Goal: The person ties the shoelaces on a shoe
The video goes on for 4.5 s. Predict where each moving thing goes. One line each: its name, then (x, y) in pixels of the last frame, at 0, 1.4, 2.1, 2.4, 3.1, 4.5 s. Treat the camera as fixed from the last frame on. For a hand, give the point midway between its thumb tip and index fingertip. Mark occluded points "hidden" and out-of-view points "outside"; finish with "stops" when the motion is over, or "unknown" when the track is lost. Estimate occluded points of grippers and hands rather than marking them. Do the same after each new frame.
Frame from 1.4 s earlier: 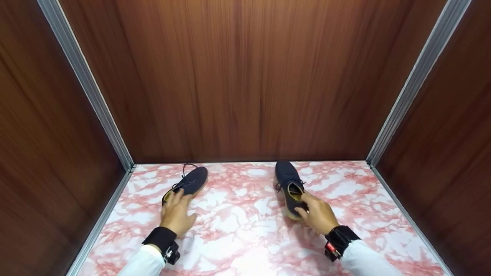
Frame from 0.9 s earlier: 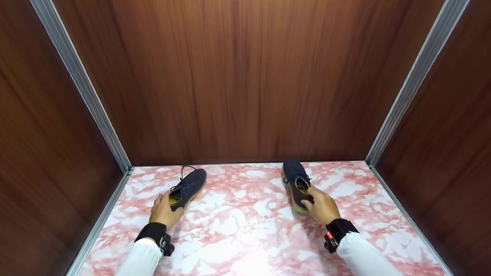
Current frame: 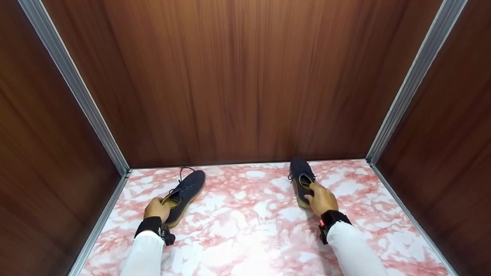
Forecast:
navy shoe with yellow lining: (184, 196) (189, 198) (205, 193) (213, 191) (230, 192) (248, 205)
dark shoelace: (181, 182) (183, 183) (195, 182) (204, 180) (220, 184) (233, 199)
left hand: (168, 198) (175, 201) (192, 198) (200, 197) (217, 198) (237, 212)
right hand: (311, 190) (312, 189) (304, 176) (293, 173) (270, 181) (258, 197)

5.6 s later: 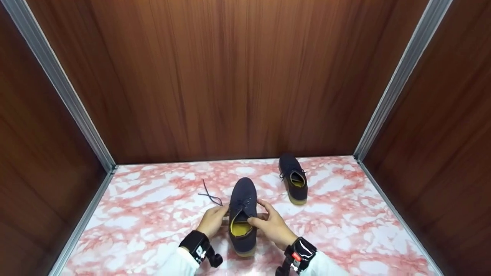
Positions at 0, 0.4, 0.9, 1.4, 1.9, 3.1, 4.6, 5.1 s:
navy shoe with yellow lining: (243, 215) (244, 224) (246, 232) (249, 238) (249, 239) (249, 239) hidden (249, 240)
dark shoelace: (223, 205) (227, 210) (228, 217) (233, 222) (234, 225) (241, 225) (250, 227) (250, 227)
left hand: (236, 205) (236, 210) (238, 219) (241, 225) stops
right hand: (257, 206) (258, 215) (260, 225) (264, 230) (258, 223) (252, 222) (273, 196) (280, 197)

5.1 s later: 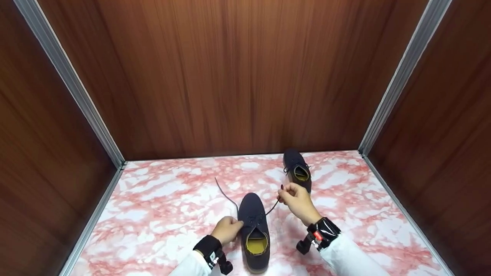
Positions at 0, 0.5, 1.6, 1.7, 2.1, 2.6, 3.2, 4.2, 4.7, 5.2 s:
dark shoelace: (255, 219) (255, 219) (254, 220) (254, 220) (255, 219) (259, 218) (266, 213) stops
left hand: (245, 223) (243, 224) (243, 214) (244, 213) (244, 203) (254, 189) (258, 206) (266, 215) (269, 213) (270, 213)
right hand: (283, 190) (282, 192) (284, 193) (284, 193) (286, 192) (288, 192) (289, 193) (279, 186) (275, 185) (267, 186)

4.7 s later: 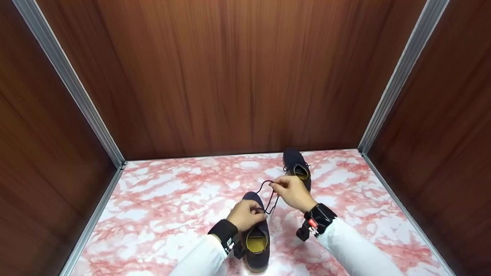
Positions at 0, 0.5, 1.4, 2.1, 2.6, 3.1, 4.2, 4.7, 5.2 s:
dark shoelace: (268, 208) (268, 209) (266, 208) (265, 207) (266, 205) (263, 201) (265, 203) (263, 203) (257, 214)
left hand: (269, 212) (270, 211) (264, 210) (264, 208) (265, 205) (260, 199) (261, 200) (259, 199) (257, 202)
right hand: (274, 184) (267, 185) (283, 201) (279, 211) (284, 211) (286, 211) (285, 194) (280, 202) (273, 215)

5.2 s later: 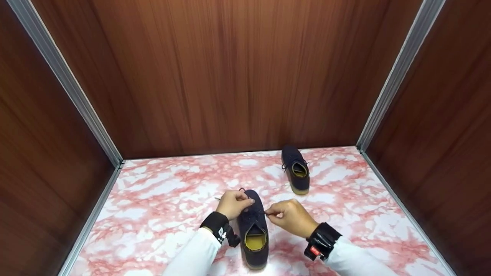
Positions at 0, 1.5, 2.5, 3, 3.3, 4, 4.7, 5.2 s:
dark shoelace: (255, 212) (247, 213) (247, 212) (247, 213) stops
left hand: (256, 200) (249, 207) (248, 210) (247, 211) (246, 211) (245, 215) stops
right hand: (271, 212) (276, 201) (260, 203) (258, 208) (257, 207) stops

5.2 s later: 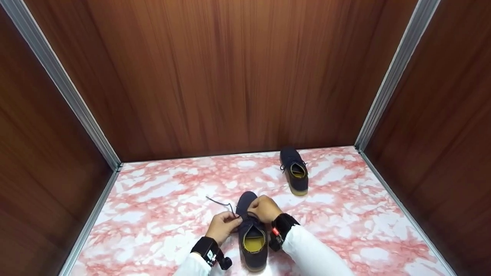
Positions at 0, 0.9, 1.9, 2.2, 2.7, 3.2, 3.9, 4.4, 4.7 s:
left hand: (245, 217) (244, 218) (243, 205) (243, 203) (235, 196) (235, 196) (236, 197) (238, 199) (238, 202)
right hand: (253, 210) (261, 200) (270, 181) (269, 185) (274, 183) (268, 186) (275, 191) (290, 182) (295, 184)

